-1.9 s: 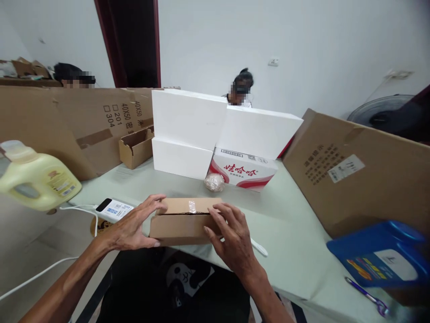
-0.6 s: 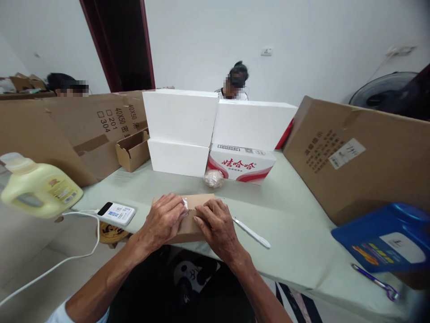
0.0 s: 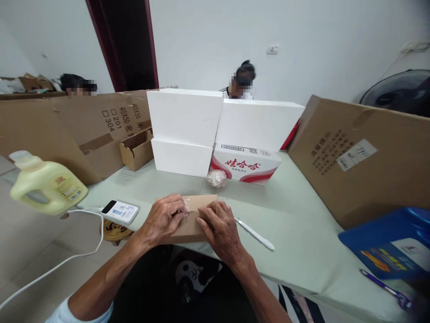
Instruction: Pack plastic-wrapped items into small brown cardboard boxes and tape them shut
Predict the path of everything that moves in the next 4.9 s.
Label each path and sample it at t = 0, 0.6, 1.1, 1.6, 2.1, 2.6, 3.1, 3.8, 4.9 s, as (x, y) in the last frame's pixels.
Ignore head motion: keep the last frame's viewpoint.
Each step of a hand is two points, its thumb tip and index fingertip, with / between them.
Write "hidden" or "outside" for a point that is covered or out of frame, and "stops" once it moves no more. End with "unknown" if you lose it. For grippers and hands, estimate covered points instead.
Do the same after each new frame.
small brown cardboard box: (189, 219) (190, 218) (190, 217) (183, 221) (183, 223) (183, 223) (184, 226) (188, 229) (188, 232)
strip of clear tape: (186, 205) (187, 206) (188, 205) (186, 210) (185, 213) (186, 212) (187, 211) (191, 214) (188, 208)
left hand: (186, 209)/(184, 219) (189, 211)/(186, 220) (189, 215)/(189, 226) (178, 199)/(173, 204) (186, 205)/(184, 210) (186, 210)/(186, 211) (185, 213)/(187, 208) (189, 218)/(187, 223) (190, 208)/(187, 213)
right hand: (200, 216)/(197, 213) (200, 217)/(197, 214) (200, 216)/(198, 214) (202, 222)/(199, 220) (202, 226)/(200, 225) (202, 227)/(200, 228) (201, 230)/(201, 232) (204, 228)/(203, 216) (205, 227)/(204, 225)

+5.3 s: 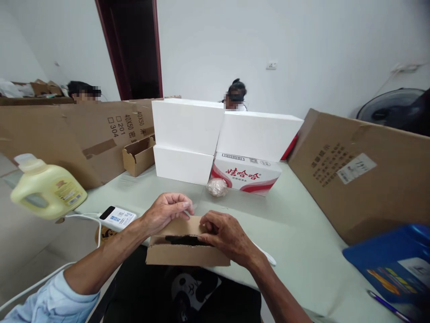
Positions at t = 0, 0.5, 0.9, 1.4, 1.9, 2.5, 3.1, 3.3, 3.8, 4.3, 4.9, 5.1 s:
small brown cardboard box: (187, 242) (185, 247) (184, 244) (183, 237) (183, 237) (182, 238) (184, 237) (184, 238) (189, 238) (191, 237) stops
strip of clear tape: (190, 214) (199, 172) (225, 178) hidden hidden hidden hidden hidden hidden hidden hidden hidden
left hand: (191, 202)/(189, 209) (200, 168)/(198, 173) (232, 180)/(231, 177) (223, 190)/(224, 187) (220, 185)/(220, 182) (219, 186)/(219, 183) (218, 190)/(219, 184) (219, 189)/(219, 184) (215, 169)/(216, 169) (165, 233)/(172, 237) (172, 239)/(181, 222) (162, 256)/(171, 225)
right hand: (202, 235)/(206, 233) (200, 239)/(203, 238) (196, 241)/(200, 239) (191, 248)/(195, 239) (191, 252)/(198, 243) (190, 254)/(199, 244) (187, 257)/(199, 246) (190, 258)/(200, 247) (206, 256)/(210, 255) (209, 244)/(210, 248) (215, 274)/(206, 254) (217, 266)/(216, 243)

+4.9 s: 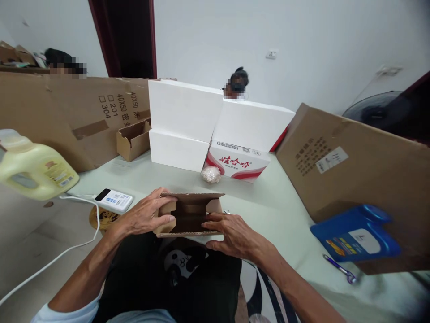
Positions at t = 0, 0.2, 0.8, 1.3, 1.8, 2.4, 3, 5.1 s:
small brown cardboard box: (189, 215) (191, 212) (199, 210) (198, 210) (250, 181) (277, 166) (283, 167) (275, 163)
small brown cardboard box: (133, 141) (133, 141) (133, 141) (133, 141) (133, 141) (133, 141) (133, 141) (143, 166)
left hand: (172, 216)/(180, 201) (163, 229)/(171, 203) (169, 214)/(153, 190) (177, 183)/(156, 165) (176, 211)/(176, 210) (177, 215)/(179, 214) (178, 213)/(179, 212) (143, 182)/(119, 166)
right hand: (209, 244)/(202, 228) (211, 237)/(211, 219) (223, 229)/(236, 211) (223, 232)/(225, 243) unknown

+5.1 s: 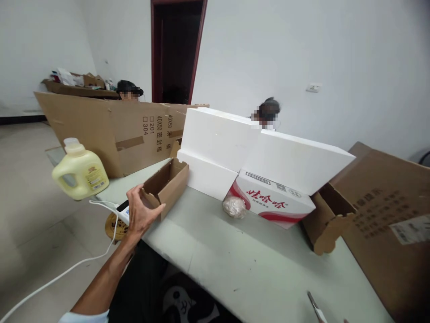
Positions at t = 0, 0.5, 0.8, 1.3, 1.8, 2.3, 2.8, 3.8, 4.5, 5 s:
small brown cardboard box: (165, 187) (216, 252) (217, 263) (218, 262) (212, 268) (213, 263) (216, 250) (216, 251) (220, 254) (223, 255)
strip of clear tape: hidden hidden hidden hidden (203, 301) (216, 258) (217, 242) (225, 232) (254, 213) (237, 205)
left hand: (162, 204)/(143, 184) (182, 269)/(185, 233) (175, 279)/(185, 231) (185, 244)/(189, 211) (178, 252)/(200, 245) (186, 227)/(195, 223) (181, 259)/(202, 222) (195, 242)/(206, 233) (197, 240)/(209, 234) (197, 241)/(212, 233)

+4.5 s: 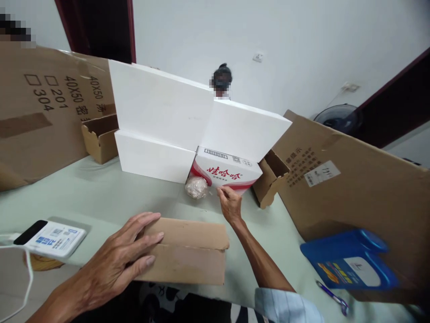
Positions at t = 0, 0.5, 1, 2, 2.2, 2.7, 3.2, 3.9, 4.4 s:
small brown cardboard box: (180, 251) (183, 250) (182, 247) (181, 253) (182, 252) (177, 256) (176, 248) (178, 254) (174, 262)
strip of clear tape: (214, 189) (199, 183) hidden hidden hidden hidden hidden hidden hidden
left hand: (148, 249)/(164, 235) (148, 251)/(166, 234) (148, 250)/(166, 232) (146, 255)/(164, 236) (148, 251)/(163, 236) (135, 246)/(149, 217) (141, 228)/(149, 223) (150, 235)/(166, 223) (131, 272)/(160, 225)
right hand: (217, 187)/(215, 190) (200, 183)/(197, 185) (196, 188)/(194, 185) (194, 200)/(191, 189) (194, 200)/(192, 187) (231, 237)/(227, 218) (218, 212)/(218, 221) (199, 254)/(204, 234) (203, 305)/(208, 307)

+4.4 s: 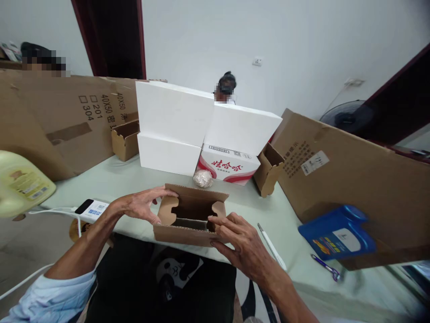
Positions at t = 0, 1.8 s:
small brown cardboard box: (190, 217) (364, 192)
left hand: (162, 223)/(178, 197) (168, 222)/(168, 217)
right hand: (210, 239)/(214, 241) (344, 219)/(334, 228)

